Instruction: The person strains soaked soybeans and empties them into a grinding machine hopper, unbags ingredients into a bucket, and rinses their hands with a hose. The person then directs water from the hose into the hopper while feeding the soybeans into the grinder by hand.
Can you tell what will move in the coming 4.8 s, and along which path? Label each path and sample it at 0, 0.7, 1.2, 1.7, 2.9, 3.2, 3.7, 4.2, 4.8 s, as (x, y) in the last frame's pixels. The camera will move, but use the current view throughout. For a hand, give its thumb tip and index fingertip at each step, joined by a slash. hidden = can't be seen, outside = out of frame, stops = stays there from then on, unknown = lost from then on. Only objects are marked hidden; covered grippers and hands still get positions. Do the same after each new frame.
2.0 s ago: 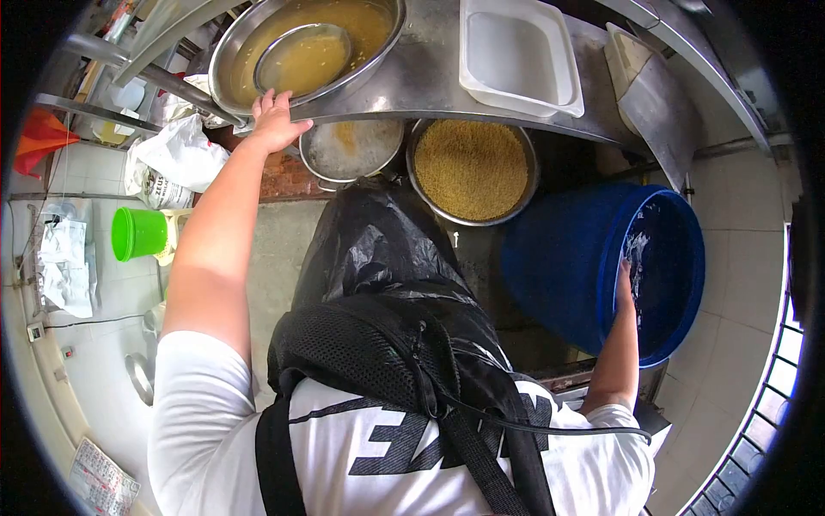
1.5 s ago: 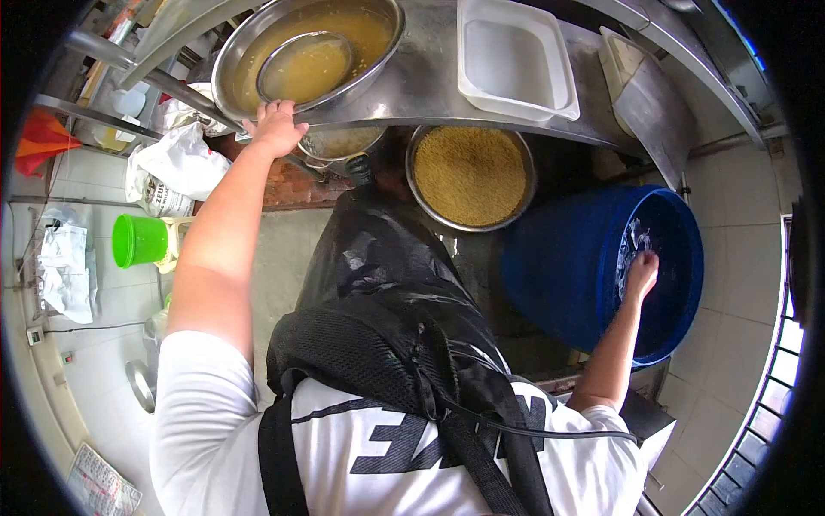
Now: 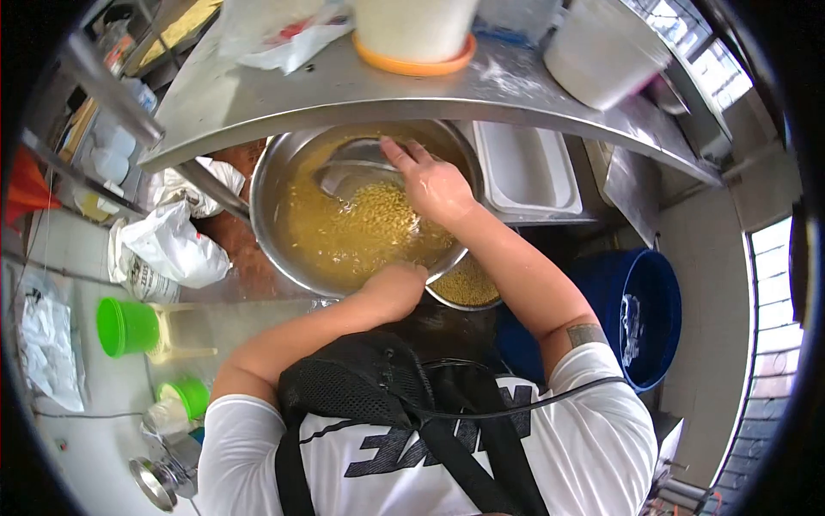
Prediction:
large steel basin: (361, 206) (377, 188) (324, 206) (377, 218) (383, 219) (389, 235) (436, 268) (474, 309) (466, 301)
perforated steel strainer bowl: (367, 181) (560, 202) (489, 231) (283, 18) (234, 28) stops
left hand: (411, 289)/(413, 282) (403, 271)/(390, 264) (395, 303)/(373, 292) (333, 272)/(306, 245) (272, 209)/(274, 211) (290, 186)/(287, 190) (338, 217)/(334, 217) (417, 244)/(408, 247) (409, 247)/(398, 250)
right hand: (416, 179)/(389, 140) (567, 243)/(573, 233) (551, 266)/(542, 237) outside (498, 218)/(499, 219) (499, 248)/(498, 246) (542, 294)/(537, 298) (558, 345)/(551, 353) (546, 320)/(545, 328)

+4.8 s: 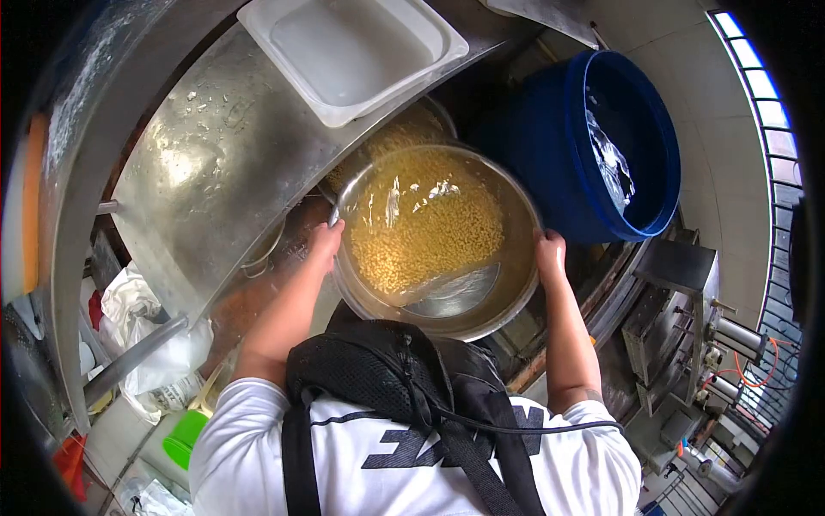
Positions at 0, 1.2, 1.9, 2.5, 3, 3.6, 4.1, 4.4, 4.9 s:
large steel basin: (436, 241) (419, 224) (404, 207) (411, 220) (408, 233) (427, 242) (422, 232) (250, 185) (169, 125)
left hand: (340, 221)/(333, 225) (318, 231)/(323, 235) (317, 238)/(323, 232) (325, 242)/(327, 240) (314, 250)/(321, 247) (323, 278)/(332, 277) (272, 427)/(293, 413) (158, 419)/(159, 398) unknown
right hand: (537, 227)/(539, 230) (513, 165)/(511, 167) (458, 131)/(457, 132) (460, 155)/(459, 156) (468, 171)/(466, 169) (531, 222)/(525, 223) (587, 244)/(579, 215) (424, 221)/(430, 183) (337, 321)/(341, 320)

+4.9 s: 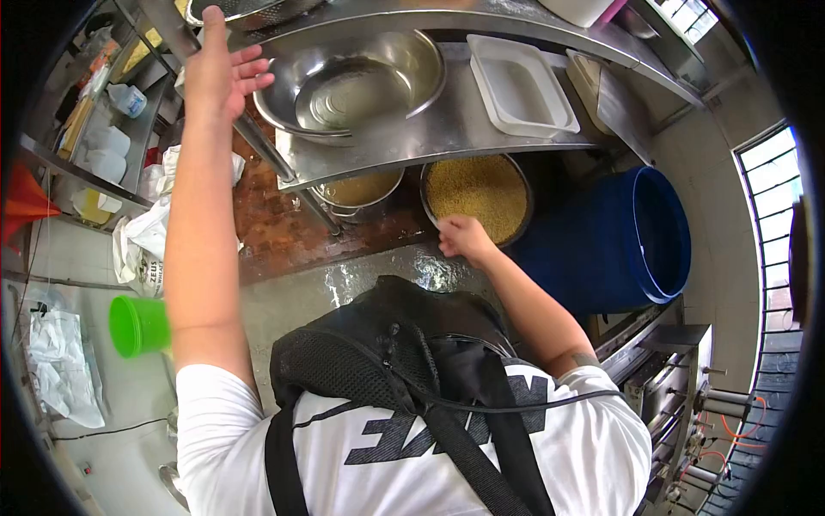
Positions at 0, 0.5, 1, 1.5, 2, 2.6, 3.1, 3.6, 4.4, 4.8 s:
perforated steel strainer bowl: (255, 10) (383, 31) (505, 240) (521, 229) (537, 169) (510, 193) (511, 187) (524, 202) (371, 265) (227, 351)
left hand: (217, 12)/(230, 38) (316, 43)/(314, 43) (478, 213)/(472, 215) (481, 154)/(481, 121) (494, 154)/(499, 122) (505, 154)/(505, 123) (506, 155)/(507, 121) (467, 156)/(463, 125) (289, 450)/(288, 450) (294, 501)/(298, 500)
right hand: (440, 223)/(438, 229) (513, 232)/(503, 229) (526, 269)/(517, 265) (534, 243)/(545, 236) (542, 181)/(541, 164) (521, 206)/(519, 210) (517, 202)/(515, 204) (541, 225)/(538, 220) (408, 292)/(399, 274) (255, 346)/(249, 338)

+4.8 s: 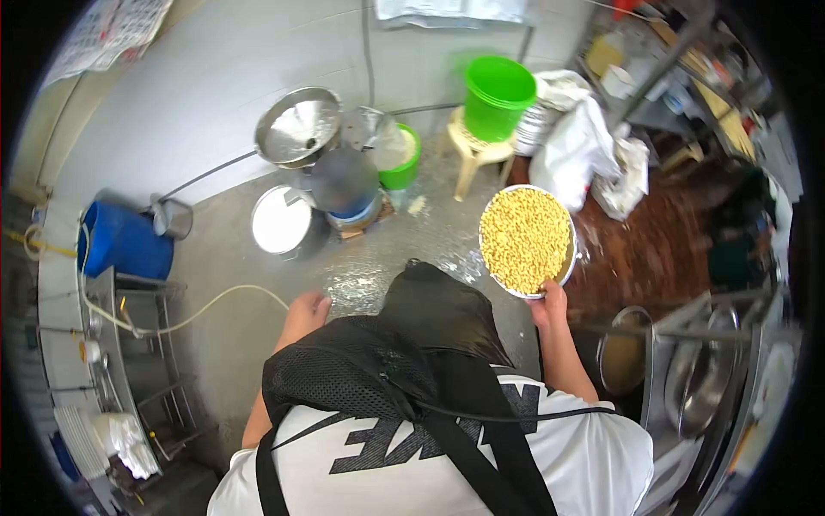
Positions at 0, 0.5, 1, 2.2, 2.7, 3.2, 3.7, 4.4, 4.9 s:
perforated steel strainer bowl: (527, 241) (340, 76) (276, 87) (532, 441) (518, 463) (538, 474) (590, 482) (573, 454) (579, 453)
left hand: (329, 302)/(324, 301) (273, 259)/(271, 266) (241, 231)/(244, 238) (485, 277)/(482, 269) (574, 324)/(578, 313) (642, 429)/(657, 428) (636, 437)/(657, 436) (637, 451)/(657, 446) (638, 450)/(657, 447)
right hand: (541, 283)/(538, 269) (366, 94)/(366, 82) (313, 95)/(295, 69) (505, 456)/(513, 458) (500, 472)/(502, 476) (524, 485)/(520, 495) (577, 484)/(586, 491) (566, 464)/(555, 464) (569, 462)/(566, 457)

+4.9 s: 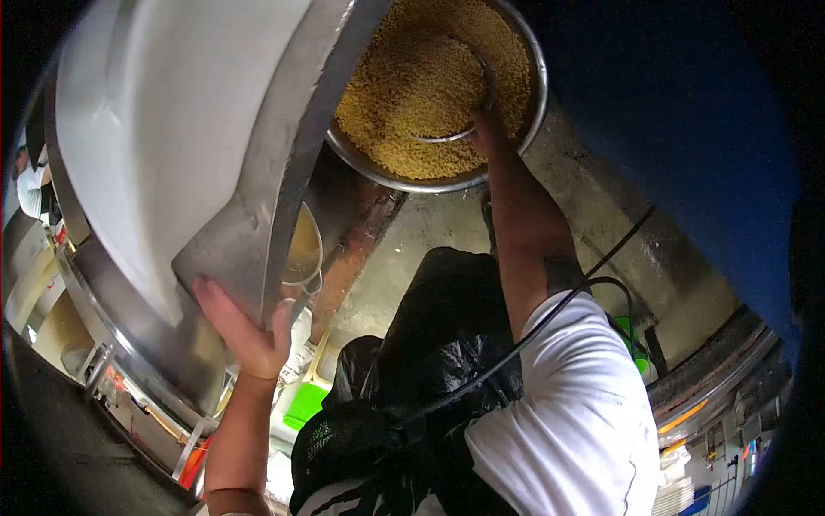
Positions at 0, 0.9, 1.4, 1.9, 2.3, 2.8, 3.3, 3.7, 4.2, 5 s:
perforated steel strainer bowl: (436, 88) (473, 142) (407, 264) (352, 371) (367, 419) (376, 471) (388, 471) (382, 477) (378, 474) (377, 382)
left hand: (280, 304)/(211, 279) (325, 393)/(294, 364) (445, 465)/(451, 463) (465, 473)/(468, 469) (454, 482)/(459, 478) (398, 515)/(400, 506) (402, 495)/(398, 491) (401, 495)/(396, 493) (398, 492)/(398, 487) (382, 483)/(384, 484)
right hand: (467, 103)/(465, 101) (511, 239)/(506, 208) (447, 410)/(433, 385) (375, 442)/(367, 431) (365, 459)/(364, 453) (372, 494)/(369, 490) (379, 494)/(371, 496) (382, 502)/(377, 509) (384, 502)/(377, 512) (396, 463)/(385, 450)

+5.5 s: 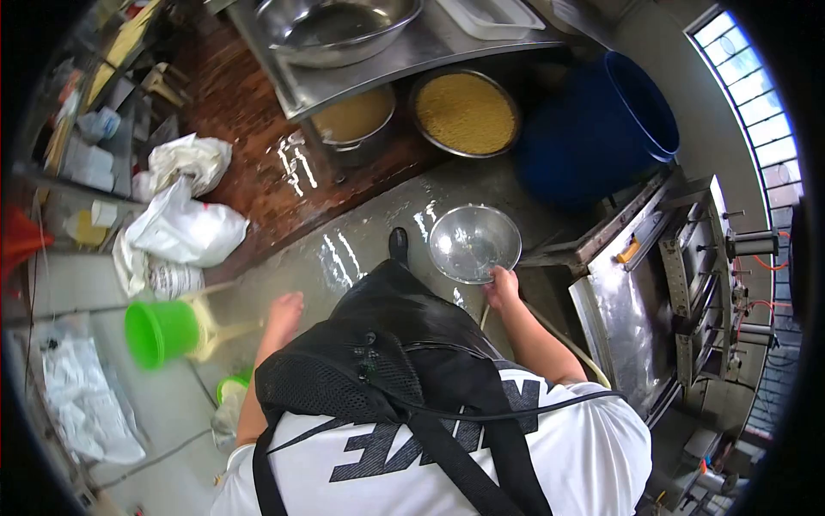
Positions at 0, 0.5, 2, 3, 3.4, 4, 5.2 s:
perforated steel strainer bowl: (474, 244) (480, 108) stops
white plastic jug scoop: hidden hidden (596, 152) (630, 80) (638, 45) (623, 47) (570, 50)
left hand: (296, 294)/(300, 302) (356, 160)/(347, 173) (472, 97)/(465, 103) (457, 113)/(454, 117) (473, 95)/(470, 100) (495, 78)/(492, 84) (484, 101)/(482, 104)
right hand: (491, 269)/(494, 261) (508, 137)/(504, 143) (564, 120)/(558, 119) (628, 58)/(627, 45) (638, 20)/(639, 11) (630, 26)/(626, 9) (553, 32)/(538, 20)

